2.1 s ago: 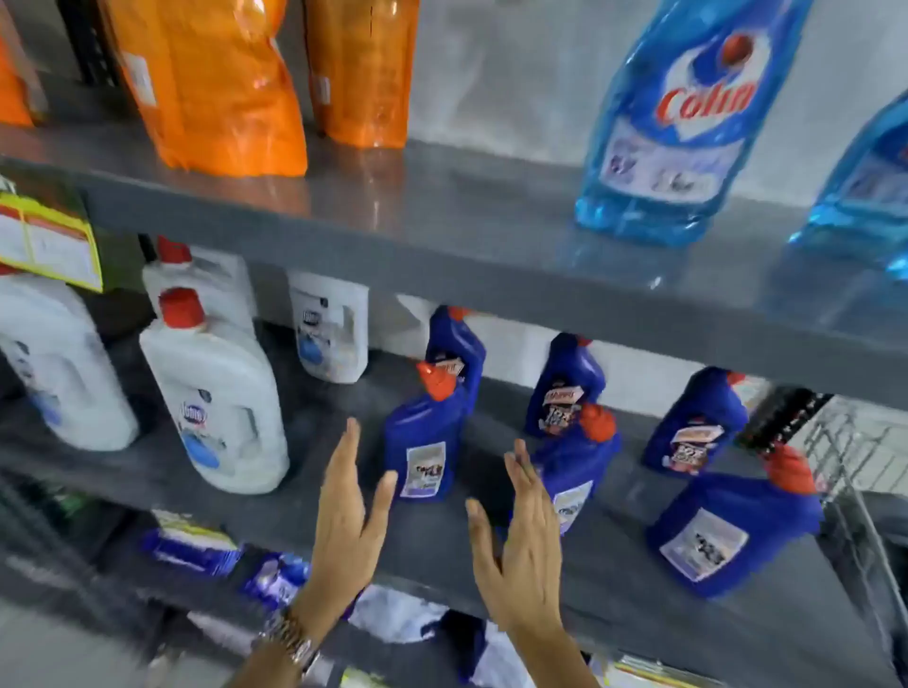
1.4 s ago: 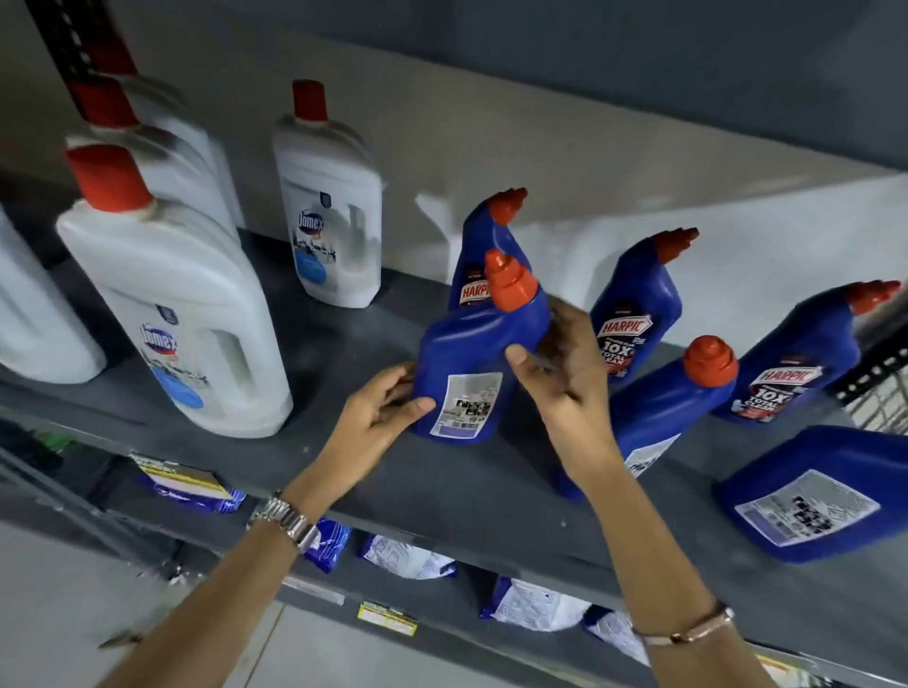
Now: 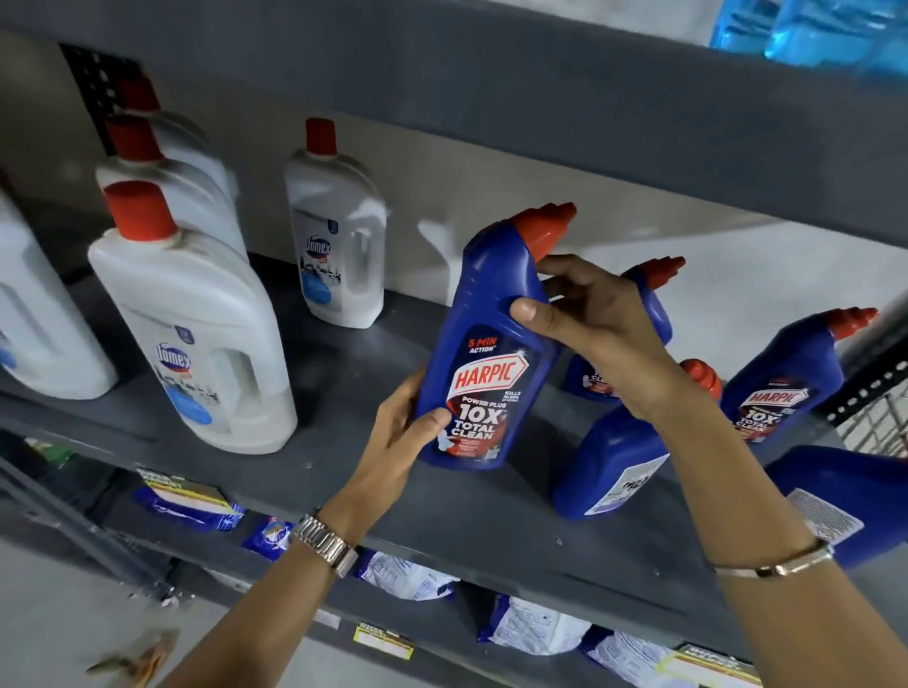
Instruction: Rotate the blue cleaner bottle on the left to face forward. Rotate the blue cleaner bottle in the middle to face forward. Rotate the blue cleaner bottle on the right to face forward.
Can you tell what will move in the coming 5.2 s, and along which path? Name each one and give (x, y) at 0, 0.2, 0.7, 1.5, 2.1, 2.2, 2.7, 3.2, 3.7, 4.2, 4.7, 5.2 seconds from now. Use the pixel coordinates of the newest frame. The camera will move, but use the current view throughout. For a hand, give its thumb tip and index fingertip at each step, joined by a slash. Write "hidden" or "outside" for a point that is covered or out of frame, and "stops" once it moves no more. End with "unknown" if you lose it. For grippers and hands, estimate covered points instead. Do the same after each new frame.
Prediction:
blue Harpic bottle with red cap: (490, 352) (491, 357) (461, 405) stops
blue Harpic bottle with red cap: (620, 451) (620, 451) (620, 451) (629, 445) (698, 390) (721, 379) (712, 384) (726, 410) (658, 455) stops
blue Harpic bottle with red cap: (844, 499) (844, 499) (844, 499) (844, 499) (844, 499) (844, 499) (844, 499) (844, 499) (844, 499) (844, 499) (840, 509) (825, 502)
left hand: (450, 410)/(465, 370) (450, 412)/(447, 362) (435, 446)/(430, 407) (610, 505)/(582, 441) (630, 441)/(625, 380) (645, 422)/(624, 361) (716, 484)/(664, 397) (701, 474)/(675, 420) (620, 502)/(621, 448) (612, 500)/(613, 446) (805, 591)/(779, 513) (774, 529)/(758, 473)
right hand: (511, 307)/(511, 267) (505, 327)/(509, 281) (456, 393)/(466, 348) (685, 450)/(696, 387) (786, 381)/(806, 332) (792, 359)/(842, 298) (795, 363)/(768, 318) (779, 394)/(758, 332) (675, 464)/(690, 404) (678, 461)/(691, 404) outside (891, 519)/outside

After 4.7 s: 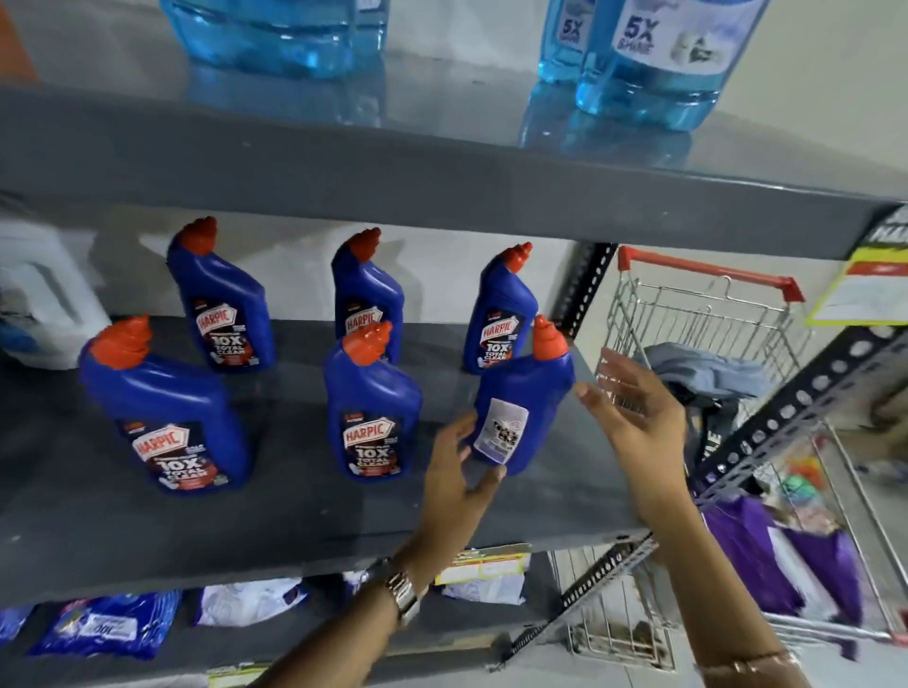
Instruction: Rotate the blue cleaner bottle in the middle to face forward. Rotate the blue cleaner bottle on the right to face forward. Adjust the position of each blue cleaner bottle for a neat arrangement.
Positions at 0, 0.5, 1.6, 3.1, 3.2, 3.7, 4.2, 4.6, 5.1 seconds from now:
blue Harpic bottle with red cap: (167, 417) (167, 417) (167, 417) (167, 417) (167, 417) (185, 415) (177, 434) (171, 438) (159, 443)
blue Harpic bottle with red cap: (521, 403) (523, 401) (563, 368) (545, 414) stops
left hand: (502, 474)/(480, 421) (496, 434)/(482, 393) (560, 438)/(556, 394) (408, 473)/(422, 446) (319, 491)/(330, 462) (162, 462)/(128, 421) (151, 468)/(129, 440) (147, 474)/(118, 447) (148, 522)/(117, 504)
right hand: (578, 385)/(600, 351) (539, 399)/(557, 362) (606, 362)/(592, 294) (530, 428)/(549, 405) (445, 437)/(457, 412) (214, 457)/(236, 416) (214, 468)/(228, 440) (211, 474)/(226, 434) (264, 503)/(275, 465)

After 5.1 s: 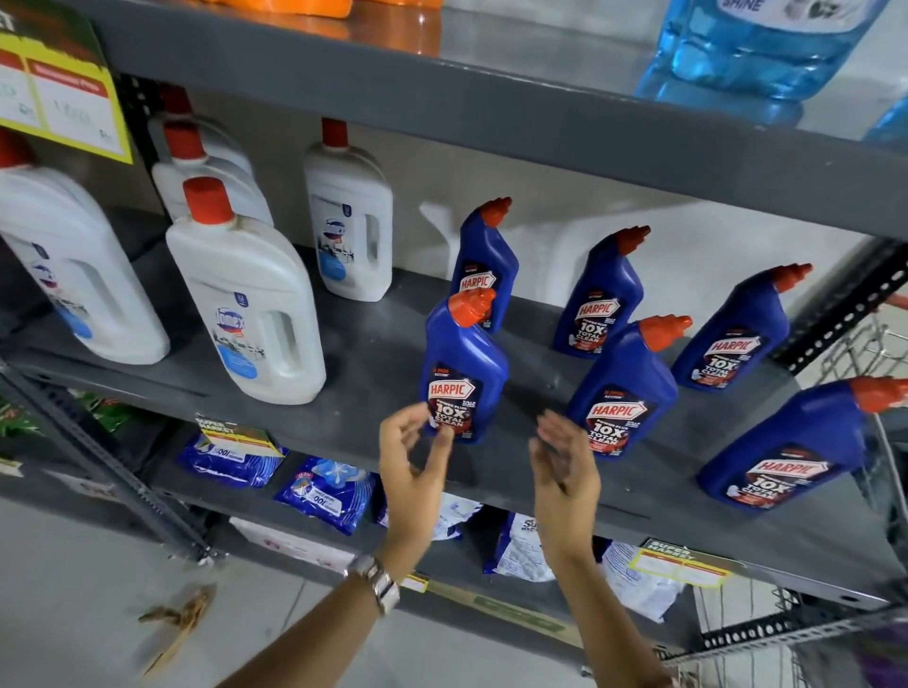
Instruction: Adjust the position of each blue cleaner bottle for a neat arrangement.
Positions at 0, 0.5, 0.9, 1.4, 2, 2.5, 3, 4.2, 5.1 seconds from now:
blue Harpic bottle with red cap: (626, 392) (624, 388) (629, 409) (630, 418) stops
blue Harpic bottle with red cap: (792, 448) (792, 448) (792, 448) (792, 448) (792, 448) (792, 448) (792, 448) (815, 470) (813, 472)
left hand: (454, 429)/(433, 409) (582, 409)/(577, 378) (582, 434)/(578, 399) (590, 439)/(579, 402) (590, 436)/(581, 401) (586, 438)/(575, 404) (775, 468)/(745, 422) (787, 484)/(763, 444) (435, 390)/(423, 362)
right hand: (532, 444)/(544, 415) (633, 416)/(650, 393) (642, 441)/(657, 409) (641, 448)/(656, 414) (641, 448)/(660, 423) (641, 448)/(659, 421) (836, 479)/(867, 455) (849, 497)/(847, 467) (496, 404)/(499, 378)

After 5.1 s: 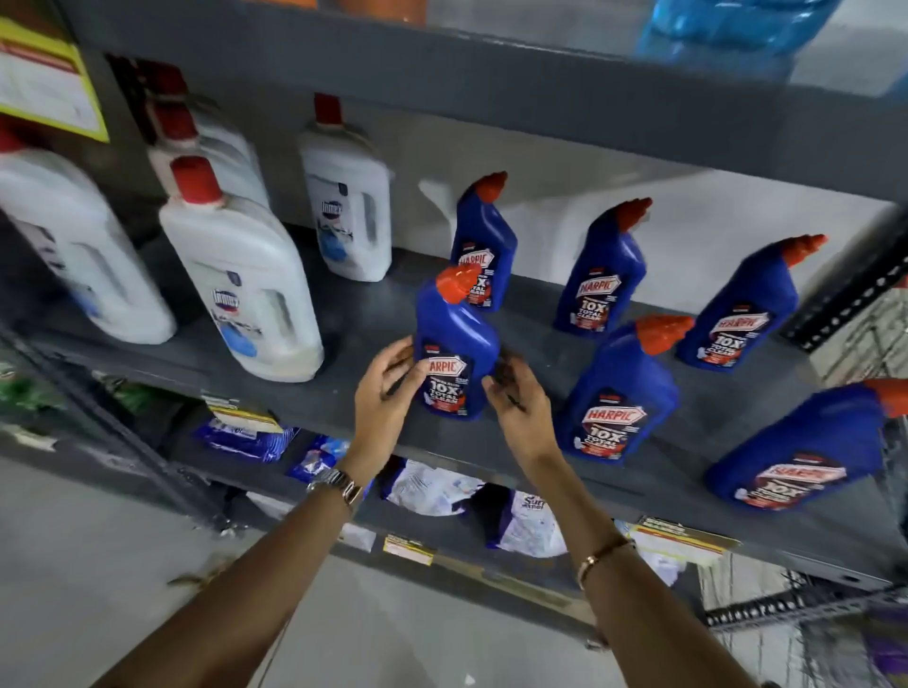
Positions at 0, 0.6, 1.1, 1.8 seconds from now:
left hand: (425, 367)/(414, 340) (417, 373)/(406, 350) (418, 374)/(410, 350) (584, 424)/(565, 372)
right hand: (485, 381)/(489, 356) (482, 386)/(482, 362) (481, 389)/(484, 357) (660, 428)/(682, 400)

